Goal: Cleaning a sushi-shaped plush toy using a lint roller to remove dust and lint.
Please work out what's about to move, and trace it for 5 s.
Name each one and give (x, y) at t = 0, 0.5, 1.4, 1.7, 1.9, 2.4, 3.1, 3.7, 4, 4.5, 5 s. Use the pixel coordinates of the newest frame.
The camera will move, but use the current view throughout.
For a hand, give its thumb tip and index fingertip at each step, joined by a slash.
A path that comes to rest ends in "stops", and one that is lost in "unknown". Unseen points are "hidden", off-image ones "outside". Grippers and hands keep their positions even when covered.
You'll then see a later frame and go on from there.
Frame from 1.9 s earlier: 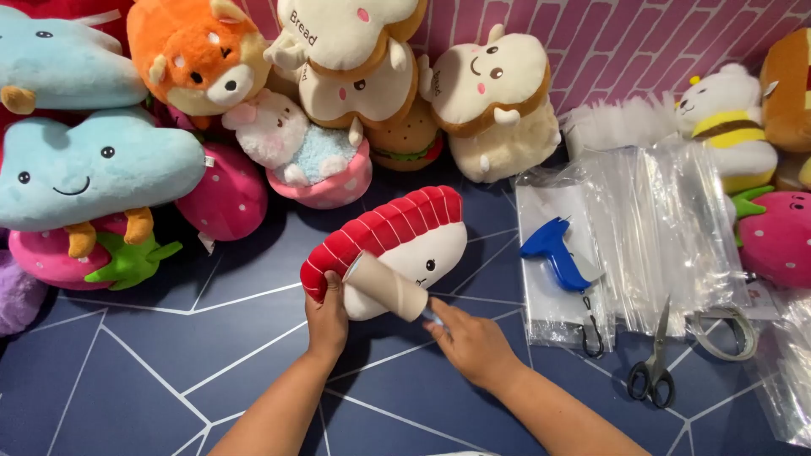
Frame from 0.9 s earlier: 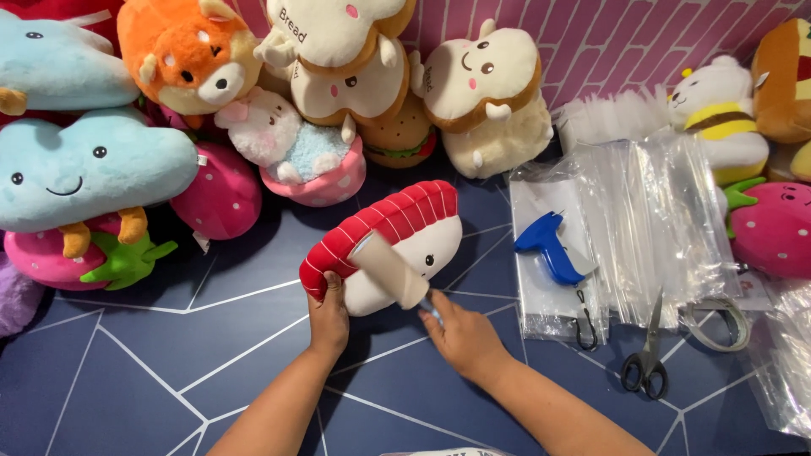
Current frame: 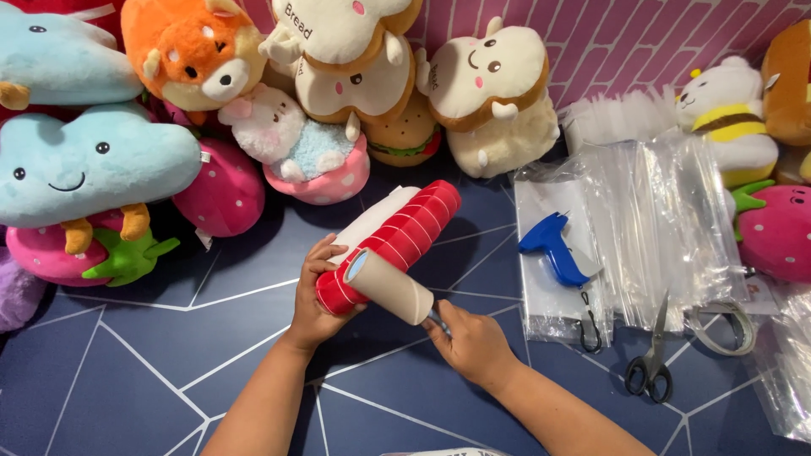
lint roller with blue handle: (392, 289) (467, 223) (394, 285) (395, 283) (448, 234) (433, 249) (472, 218) (389, 283) (481, 213) (366, 319) (487, 210)
right hand: (426, 325)/(440, 319) (476, 263)/(479, 273) (426, 324)/(443, 321) (428, 319)/(444, 319) (459, 277)/(465, 273) (449, 289)/(456, 293) (481, 262)/(481, 264) (424, 322)/(440, 321) (487, 254)/(492, 266) (411, 344)/(418, 332) (494, 253)/(506, 264)

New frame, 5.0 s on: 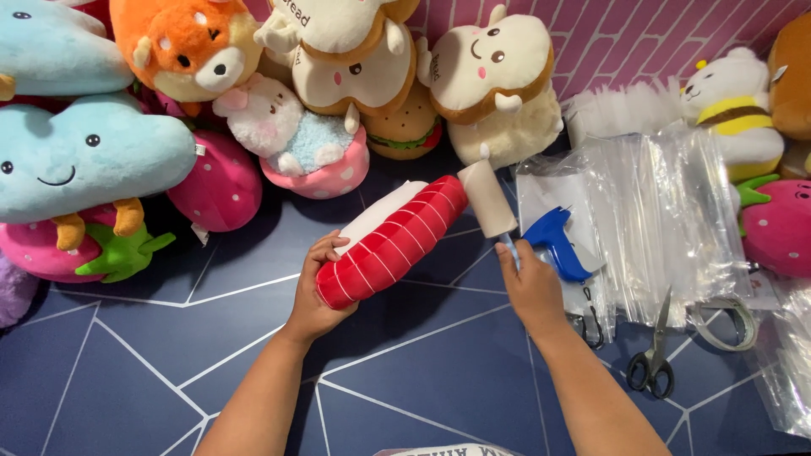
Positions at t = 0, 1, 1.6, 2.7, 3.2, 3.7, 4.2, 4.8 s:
red and white sushi plush toy: (389, 238) (398, 251) (400, 256) (401, 255) (404, 259) (402, 257) (407, 263) (413, 267)
lint roller with blue handle: (489, 204) (488, 210) (435, 209) (474, 171) (404, 188) (464, 158) (436, 169) (403, 196)
left hand: (369, 297)/(340, 259) (378, 307)/(354, 272) (382, 311)/(359, 275) (380, 312)/(357, 276) (381, 314)/(359, 280) (382, 314)/(361, 281) (385, 317)/(369, 288) (391, 324)/(382, 298)
right hand: (496, 248)/(508, 258) (466, 269)/(488, 273) (421, 265)/(448, 258) (462, 230)/(475, 240) (423, 246)/(436, 242) (453, 224)/(471, 228) (432, 236)/(452, 233) (432, 257)/(446, 252)

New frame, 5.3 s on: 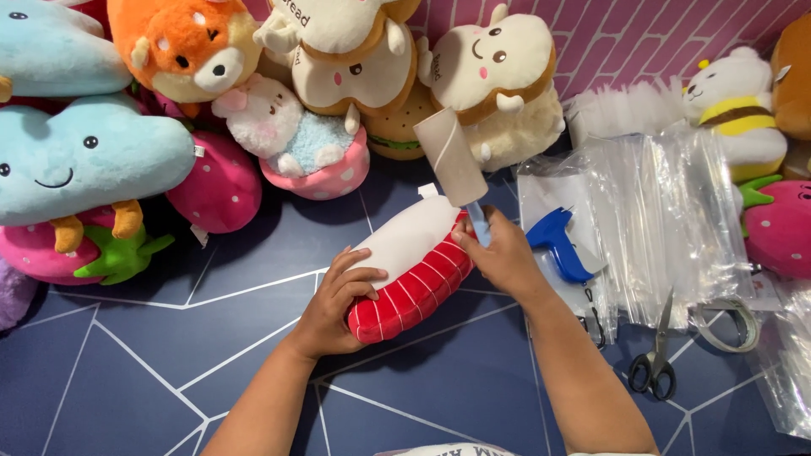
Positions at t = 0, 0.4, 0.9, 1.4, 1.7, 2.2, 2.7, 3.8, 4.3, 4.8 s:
red and white sushi plush toy: (407, 269) (409, 258) (413, 267) (414, 264) (411, 259) (381, 250) (386, 247) (382, 245) (394, 242) (392, 242)
lint roller with blue handle: (452, 163) (480, 156) (462, 211) (421, 227) (472, 184) (433, 207) (422, 246) (478, 216) (383, 288) (421, 254)
left hand: (390, 325)/(379, 298) (385, 315)/(364, 284) (389, 323)/(372, 292) (388, 322)/(372, 292) (386, 315)/(364, 283) (329, 248)/(336, 242) (323, 253)/(337, 243) (303, 243)/(337, 238) (327, 246)/(353, 239) (324, 250)/(354, 243)
right hand: (460, 232)/(472, 231) (482, 214)/(504, 223) (494, 239)/(502, 243) (462, 251)/(467, 249) (498, 222)/(508, 225) (463, 262)/(472, 252) (449, 291)/(460, 284) (483, 257)/(481, 281) (421, 322)/(428, 313) (445, 300)/(456, 294)

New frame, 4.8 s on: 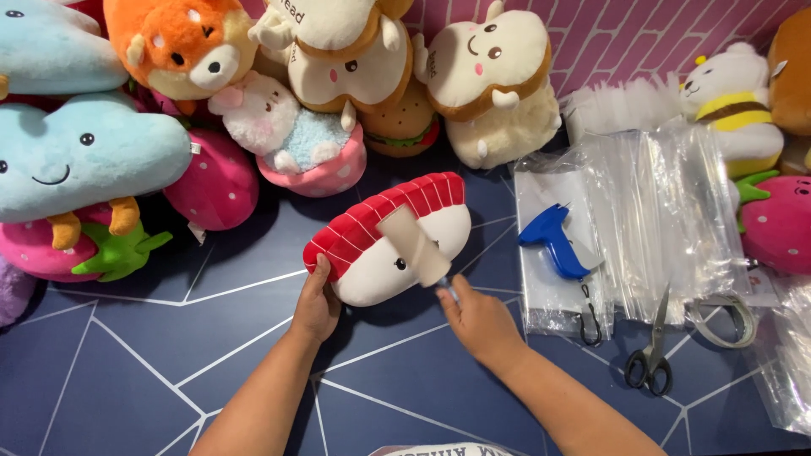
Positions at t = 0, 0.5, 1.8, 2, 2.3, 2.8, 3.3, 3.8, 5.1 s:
red and white sushi plush toy: (388, 238) (378, 240) (397, 274) (401, 267) (404, 266) (397, 271) (392, 256) (382, 241) (385, 252)
lint roller with blue handle: (417, 250) (460, 215) (501, 201) (507, 199) (507, 198) (503, 198) (523, 194) (406, 253) (491, 202)
left hand: (319, 246)/(349, 239) (304, 243)/(339, 236) (300, 238)/(345, 257) (323, 243)/(336, 238) (357, 260)/(351, 247) (326, 243)/(339, 252) (312, 235)/(341, 237) (307, 258)/(329, 238) (284, 241)/(331, 236)
right hand: (440, 296)/(453, 290) (475, 256)/(472, 278) (453, 287)/(476, 255) (457, 269)/(481, 245) (470, 255)/(482, 241) (457, 275)/(479, 254) (479, 245)/(498, 242) (427, 305)/(432, 276) (487, 248)/(479, 245)

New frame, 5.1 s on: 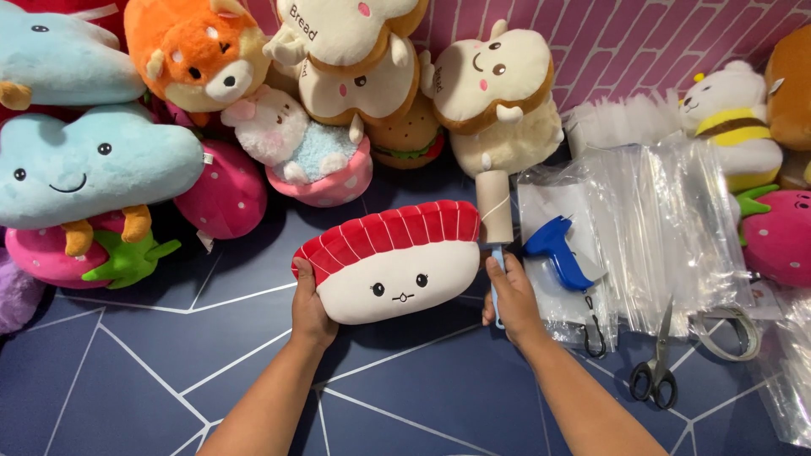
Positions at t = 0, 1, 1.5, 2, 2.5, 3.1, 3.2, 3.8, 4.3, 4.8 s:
red and white sushi plush toy: (390, 261) (394, 271) (353, 268) (359, 275) (358, 268) (375, 265) (369, 254) (395, 250) (388, 258) (388, 257)
lint roller with blue handle: (494, 214) (485, 217) (468, 246) (436, 266) (406, 315) (455, 234) (456, 234) (382, 302) (449, 240) (451, 235)
left hand: (293, 249)/(338, 245) (377, 308)/(369, 252) (373, 296)/(379, 280) (377, 300)/(375, 290) (372, 298)/(364, 294) (361, 300)/(305, 277) (350, 293)/(290, 277) (365, 310)/(352, 259) stops
right hand: (491, 259)/(482, 256) (473, 268)/(474, 247) (486, 288)/(474, 293) (455, 303)/(461, 308) (431, 322)/(450, 331) (472, 272)/(462, 282) (472, 272)/(464, 283) (429, 331)/(420, 308) (462, 292)/(466, 275) (463, 282)/(471, 272)

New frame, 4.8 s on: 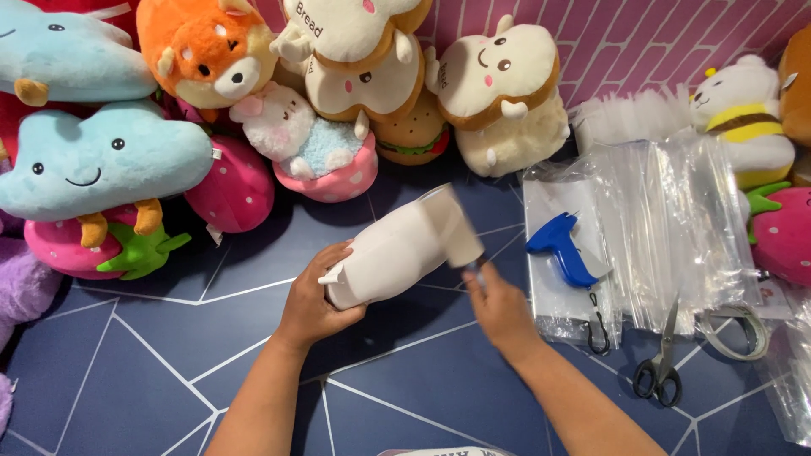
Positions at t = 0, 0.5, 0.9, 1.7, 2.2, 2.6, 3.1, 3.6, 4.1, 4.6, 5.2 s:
red and white sushi plush toy: (390, 251) (412, 259) (384, 263) (361, 262) (379, 253) (350, 264) (395, 247) (401, 245) (411, 254) stops
lint roller with blue handle: (454, 231) (507, 206) (474, 240) (499, 211) (462, 231) (432, 246) (440, 240) (397, 289) (521, 196) (409, 275) (404, 276)
left hand: (368, 302)/(350, 253) (371, 309)/(363, 267) (398, 304)/(353, 267) (381, 303)/(344, 264) (370, 287)/(312, 231) (302, 263)/(279, 225) (368, 273)/(339, 251) (368, 285)/(349, 246) (380, 297)/(359, 251) (377, 293)/(357, 257) (372, 284)/(354, 254)
right hand: (465, 277)/(474, 268) (485, 256)/(488, 251) (460, 302)/(462, 286) (500, 258)/(486, 263) (469, 276)/(464, 266) (450, 286)/(448, 269) (465, 279)/(471, 266) (432, 323)/(446, 323) (533, 237)/(542, 260) (443, 311)/(457, 301) (441, 314)/(454, 317)

